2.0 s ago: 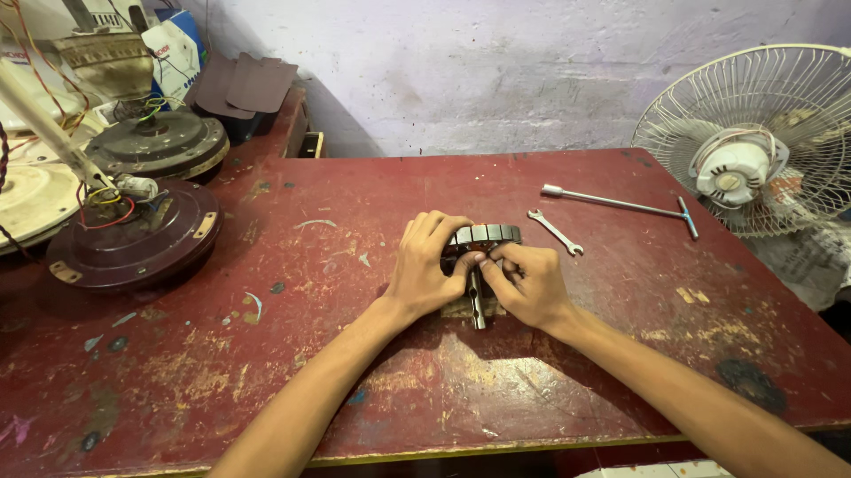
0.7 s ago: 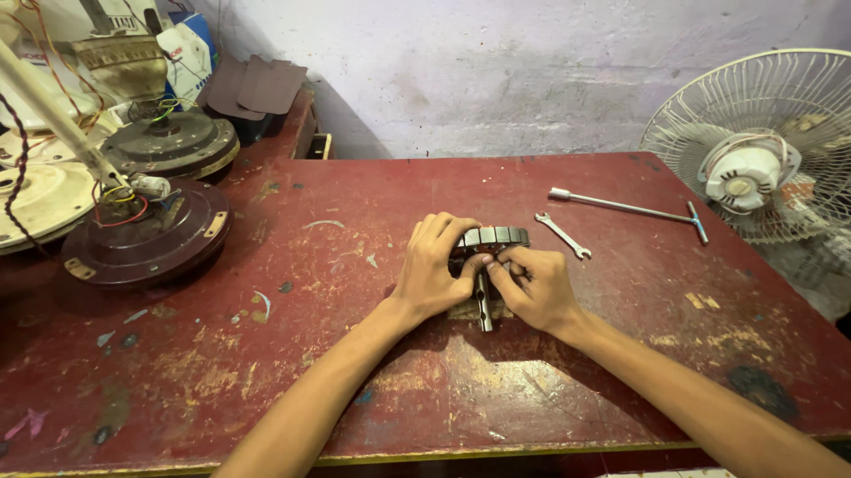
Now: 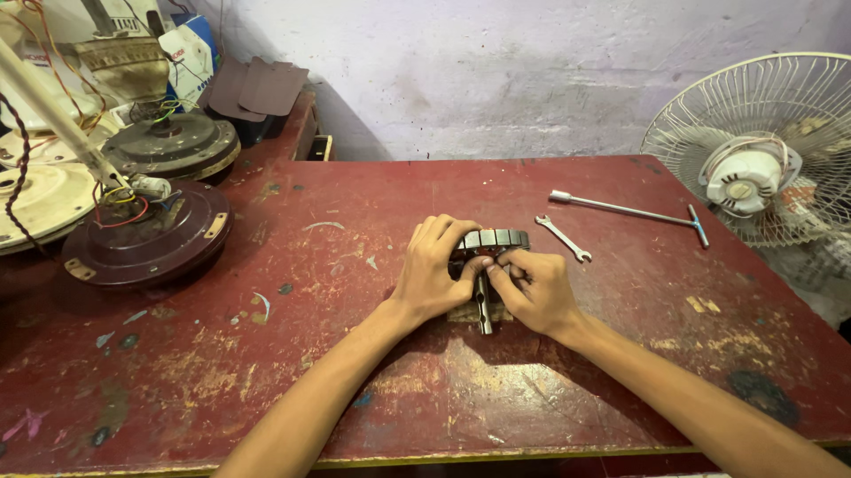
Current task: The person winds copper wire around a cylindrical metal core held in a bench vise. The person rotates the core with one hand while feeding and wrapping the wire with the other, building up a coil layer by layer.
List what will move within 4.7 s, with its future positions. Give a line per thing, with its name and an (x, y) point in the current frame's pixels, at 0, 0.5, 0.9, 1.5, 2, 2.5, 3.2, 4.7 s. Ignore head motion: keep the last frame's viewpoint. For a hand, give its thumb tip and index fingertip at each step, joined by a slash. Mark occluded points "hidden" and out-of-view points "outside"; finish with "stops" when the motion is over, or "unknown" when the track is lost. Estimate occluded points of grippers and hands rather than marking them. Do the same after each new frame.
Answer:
thin copper wire: (491, 256) (491, 256) (490, 257) (490, 265) (496, 265) (506, 256) (504, 252) (508, 226)
right hand: (496, 268)/(498, 273) (497, 268)/(499, 272) (497, 268)/(498, 273) (495, 276)/(517, 293) (503, 270)/(524, 295) (518, 260)/(550, 282) (516, 249)/(535, 263) (505, 215)/(505, 210)

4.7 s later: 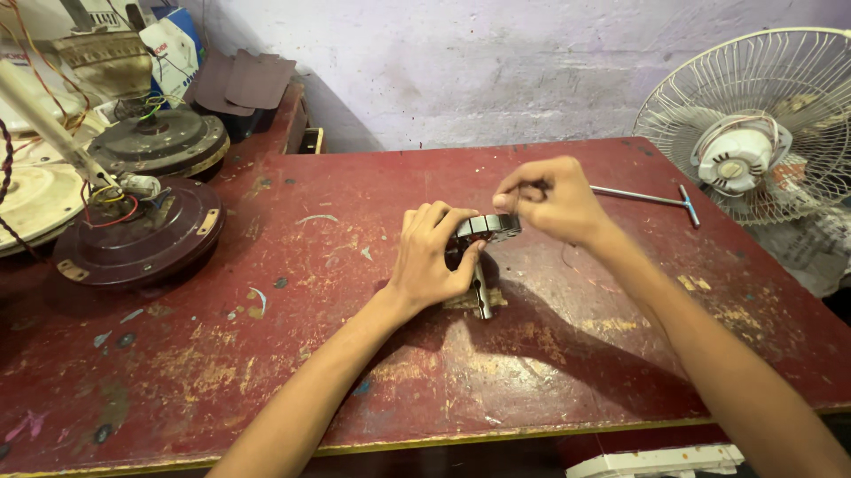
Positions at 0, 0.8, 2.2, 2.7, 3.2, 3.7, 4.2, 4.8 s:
thin copper wire: (501, 212) (475, 214) (484, 237) (493, 241) (502, 246) (510, 250) (513, 213) (474, 210)
left hand: (480, 246)/(473, 216) (482, 248)/(476, 218) (483, 248)/(471, 220) (465, 253)/(470, 218) (465, 254)/(468, 217) (482, 241)/(466, 216) (484, 240)/(468, 215) (488, 245)/(471, 210)
right hand: (499, 202)/(498, 197) (477, 210)/(471, 204) (511, 227)/(521, 229) (505, 256)/(507, 250) (474, 281)/(481, 280) (525, 253)/(524, 256) (523, 204)/(525, 193) (488, 201)/(484, 192)

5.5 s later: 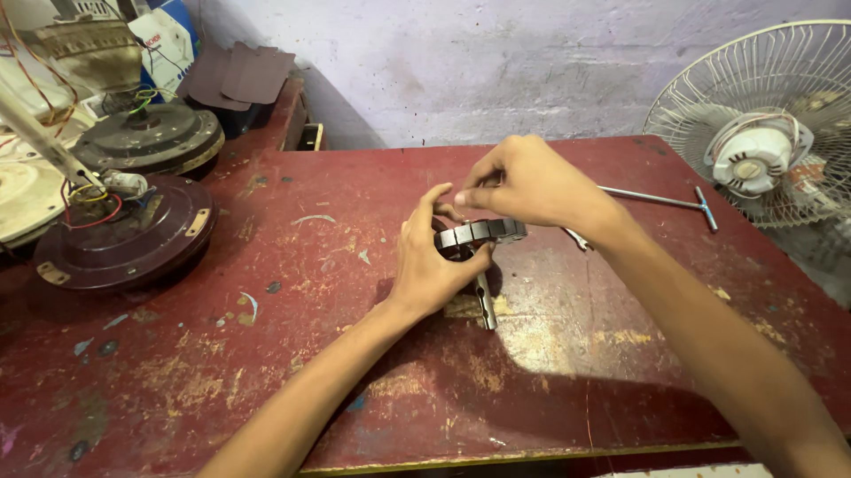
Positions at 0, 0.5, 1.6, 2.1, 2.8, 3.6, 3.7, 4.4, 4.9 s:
thin copper wire: (451, 210) (475, 232) (487, 256) (612, 404) (520, 226) (479, 215) (477, 214) (464, 199) (473, 219)
left hand: (485, 252)/(448, 187) (490, 249)/(475, 206) (483, 254)/(478, 217) (466, 251)/(474, 221) (486, 245)/(473, 223) (484, 251)/(473, 222) (486, 250)/(477, 220) (497, 249)/(472, 214) (496, 251)/(470, 208)
right hand: (468, 201)/(467, 193) (484, 232)/(487, 221) (501, 265)/(493, 258) (482, 278)/(484, 277) (538, 220)/(539, 214) (487, 207)/(487, 196) (483, 204)/(481, 197) (468, 195)/(495, 181) (481, 214)/(491, 216)

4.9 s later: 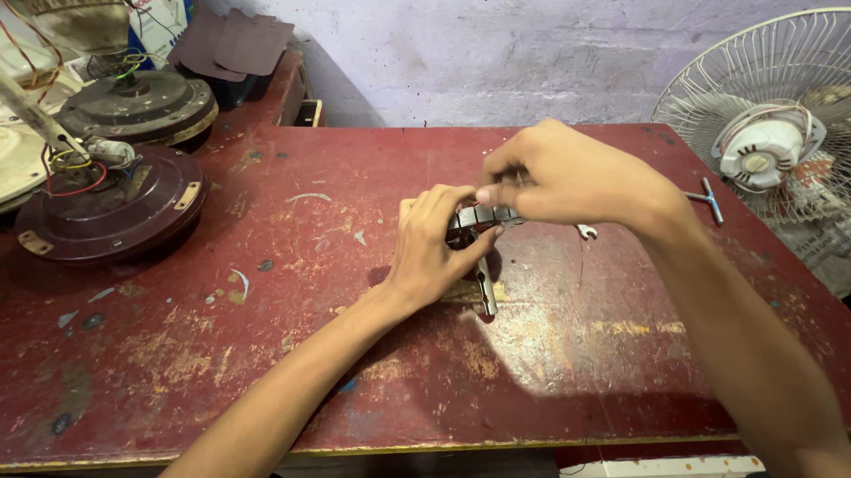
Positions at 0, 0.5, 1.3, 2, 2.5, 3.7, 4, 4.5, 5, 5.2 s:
thin copper wire: (479, 202) (488, 230) (483, 223) (533, 202) (493, 194) (479, 193) (492, 198) (486, 196) (492, 202) (492, 201)
left hand: (500, 236)/(476, 190) (491, 238)/(480, 203) (483, 234)/(483, 202) (491, 229)/(477, 197) (500, 234)/(479, 199) (499, 240)/(485, 194) (499, 236)/(473, 207) (495, 232)/(467, 170) (498, 236)/(479, 201) (496, 237)/(472, 206)
right hand: (488, 196)/(497, 199) (509, 237)/(512, 234) (515, 263)/(514, 263) (540, 197)/(550, 191) (500, 188)/(511, 172) (490, 186)/(483, 181) (502, 194)/(504, 187) (504, 193)/(514, 192) (507, 199)/(521, 202) (506, 197)/(516, 199)

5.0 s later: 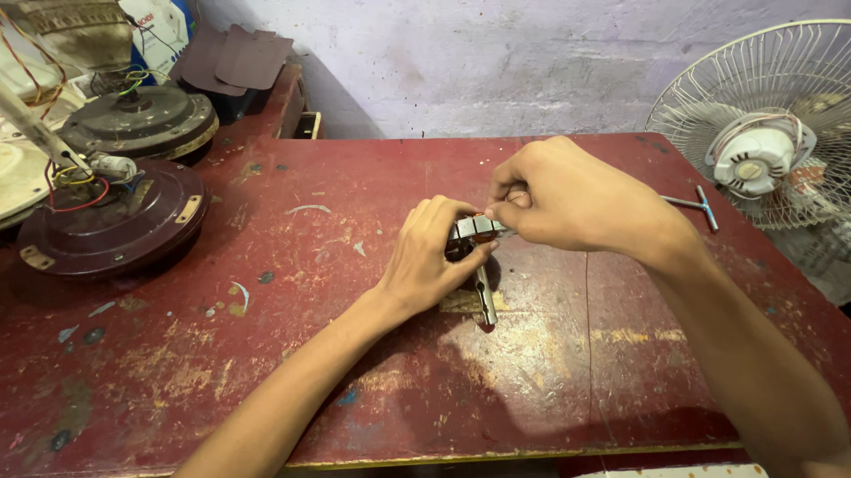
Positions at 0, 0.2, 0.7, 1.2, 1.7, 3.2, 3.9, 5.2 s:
thin copper wire: (485, 214) (485, 213) (483, 213) (476, 234) hidden (516, 206) (481, 190) (472, 205)
left hand: (493, 247)/(473, 212) (491, 247)/(467, 217) (490, 247)/(469, 211) (483, 248)/(458, 221) (464, 248)/(471, 208) (494, 242)/(472, 215) (496, 244)/(469, 218) (491, 242)/(467, 199)
right hand: (499, 211)/(514, 214) (498, 209)/(509, 210) (497, 212)/(499, 212) (505, 260)/(486, 257) (490, 287)/(487, 282) (532, 183)/(533, 169) (484, 176)/(492, 161) (479, 197)/(480, 190)

